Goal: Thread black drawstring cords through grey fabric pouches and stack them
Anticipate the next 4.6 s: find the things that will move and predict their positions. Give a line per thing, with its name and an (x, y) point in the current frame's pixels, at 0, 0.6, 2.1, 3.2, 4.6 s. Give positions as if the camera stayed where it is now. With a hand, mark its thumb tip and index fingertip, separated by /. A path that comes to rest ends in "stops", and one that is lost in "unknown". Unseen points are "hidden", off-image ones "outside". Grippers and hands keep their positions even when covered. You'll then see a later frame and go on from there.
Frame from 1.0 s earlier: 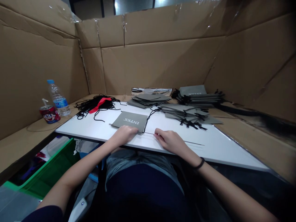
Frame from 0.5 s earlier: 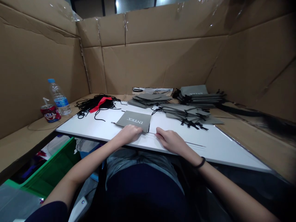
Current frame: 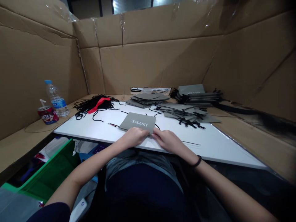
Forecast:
black drawstring cord: (156, 117) (156, 123) (154, 122) (155, 121) (154, 120)
left hand: (147, 135)/(148, 137) (115, 126)/(116, 126) (117, 125)/(117, 120) (118, 116)/(120, 117) (122, 111)/(125, 112)

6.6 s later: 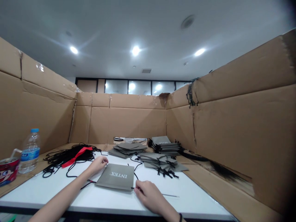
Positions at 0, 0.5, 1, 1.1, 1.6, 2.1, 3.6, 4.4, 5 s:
grey INTEX fabric pouch: (117, 176) (117, 176) (122, 169) (125, 169) (125, 169) (127, 165) (125, 167) (125, 171) (127, 171)
black drawstring cord: (136, 171) (136, 172) (123, 170) (122, 170) (119, 169) (117, 169) (116, 169) (119, 169) (117, 170)
long thin threading needle: (138, 189) (139, 188) (141, 177) (144, 176) (144, 176) (146, 174) (145, 175) (145, 176) (148, 176)
left hand: (106, 163)/(108, 164) (107, 160)/(109, 161) (96, 144)/(93, 144) (99, 147)/(97, 148) (100, 143)/(98, 144) (104, 149)/(109, 157) (104, 156)/(107, 151) (105, 156)/(108, 155) (109, 163)/(110, 167)
right hand: (137, 188)/(138, 194) (138, 185)/(138, 191) (143, 175)/(145, 183) (143, 174)/(146, 183) (144, 173)/(147, 183) (145, 172)/(147, 180) (143, 173)/(146, 182) (143, 175)/(147, 184) (146, 174)/(152, 182)

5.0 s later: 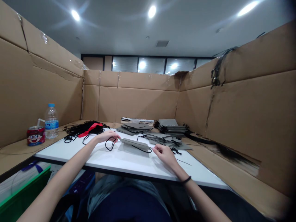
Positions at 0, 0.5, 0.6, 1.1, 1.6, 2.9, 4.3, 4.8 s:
grey INTEX fabric pouch: (135, 144) (135, 144) (136, 144) (136, 144) (136, 144) (133, 145) (132, 136) (132, 135)
black drawstring cord: (126, 143) (126, 143) (126, 143) (127, 142) (126, 142) (116, 145) (135, 148) (137, 148)
long thin threading needle: (154, 149) (154, 149) (154, 149) (154, 150) (154, 150) (153, 152) (157, 149) (161, 148)
right hand: (153, 148)/(158, 154) (153, 148)/(158, 154) (154, 147)/(158, 154) (153, 148)/(157, 155) (153, 148)/(158, 155) (151, 151)/(154, 156) (158, 144)/(163, 156) (163, 143)/(169, 155)

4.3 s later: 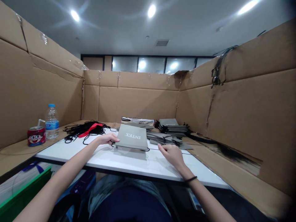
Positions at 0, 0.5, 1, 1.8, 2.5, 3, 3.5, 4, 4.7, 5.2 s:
grey INTEX fabric pouch: (132, 136) (132, 135) (132, 137) (136, 140) (136, 131) (134, 134) (136, 130) (135, 128) (132, 128) (130, 137)
long thin threading needle: (158, 149) (161, 148) (161, 148) (164, 147) (164, 146) (164, 146) (164, 146) (164, 146) (166, 147) (167, 148)
left hand: (119, 142)/(112, 140) (120, 142)/(113, 142) (120, 143)/(113, 142) (121, 139)/(118, 144) (119, 141)/(117, 143) (118, 142)/(114, 143) (120, 139)/(116, 141) (118, 139)/(112, 140) (116, 137)/(110, 137) (118, 134)/(113, 136)
right hand: (158, 144)/(163, 156) (163, 143)/(169, 154) (163, 143)/(166, 154) (166, 142)/(169, 152) (167, 142)/(169, 151) (167, 143)/(170, 151) (166, 143)/(168, 151) (166, 143)/(168, 152) (170, 143)/(173, 153) (169, 144)/(171, 152)

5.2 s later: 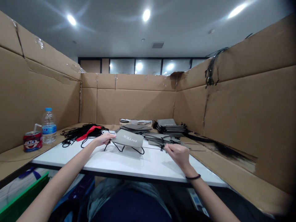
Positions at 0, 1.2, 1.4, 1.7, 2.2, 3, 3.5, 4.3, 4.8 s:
grey INTEX fabric pouch: (129, 139) (127, 132) (127, 130) (127, 131) (126, 130) (126, 130) (125, 128) (121, 127) (123, 133)
black drawstring cord: (131, 147) (131, 147) (131, 146) (134, 148) (138, 151) (138, 151) (138, 150) (136, 147) (139, 147)
long thin threading needle: (165, 149) (168, 147) (169, 146) (171, 146) (176, 145) (177, 144) (180, 144) (207, 140) (182, 141)
left hand: (116, 136)/(111, 139) (115, 135)/(109, 137) (115, 133)/(112, 136) (115, 134)/(111, 137) (115, 134)/(109, 137) (115, 133)/(111, 137) (114, 132)/(111, 137) (111, 131)/(109, 135) (113, 134)/(108, 138)
right hand: (167, 144)/(169, 152) (170, 143)/(174, 152) (170, 142)/(174, 151) (172, 142)/(175, 150) (176, 140)/(181, 150) (177, 140)/(182, 151) (179, 139)/(184, 149) (207, 136)/(207, 145) (179, 137)/(183, 148)

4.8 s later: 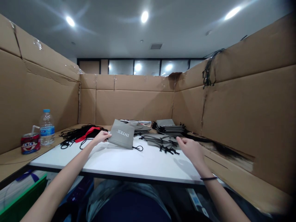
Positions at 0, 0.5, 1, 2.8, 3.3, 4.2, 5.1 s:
grey INTEX fabric pouch: (122, 134) (123, 141) (127, 130) (118, 151) stops
black drawstring cord: (138, 148) (141, 149) (138, 136) (142, 151) (139, 142) (130, 145) (130, 146)
long thin threading needle: (180, 141) (181, 142) (186, 140) (185, 141) (185, 141) (171, 144) (169, 145)
left hand: (112, 135)/(107, 139) (111, 142)/(115, 136) (115, 126)/(115, 129) (148, 152)/(145, 150) (142, 133)/(142, 135) (131, 135)/(130, 135) (130, 133)/(129, 135)
right hand: (177, 138)/(182, 149) (179, 139)/(183, 149) (184, 137)/(187, 147) (183, 138)/(187, 148) (182, 138)/(186, 149) (169, 141)/(175, 151) (167, 143)/(174, 152)

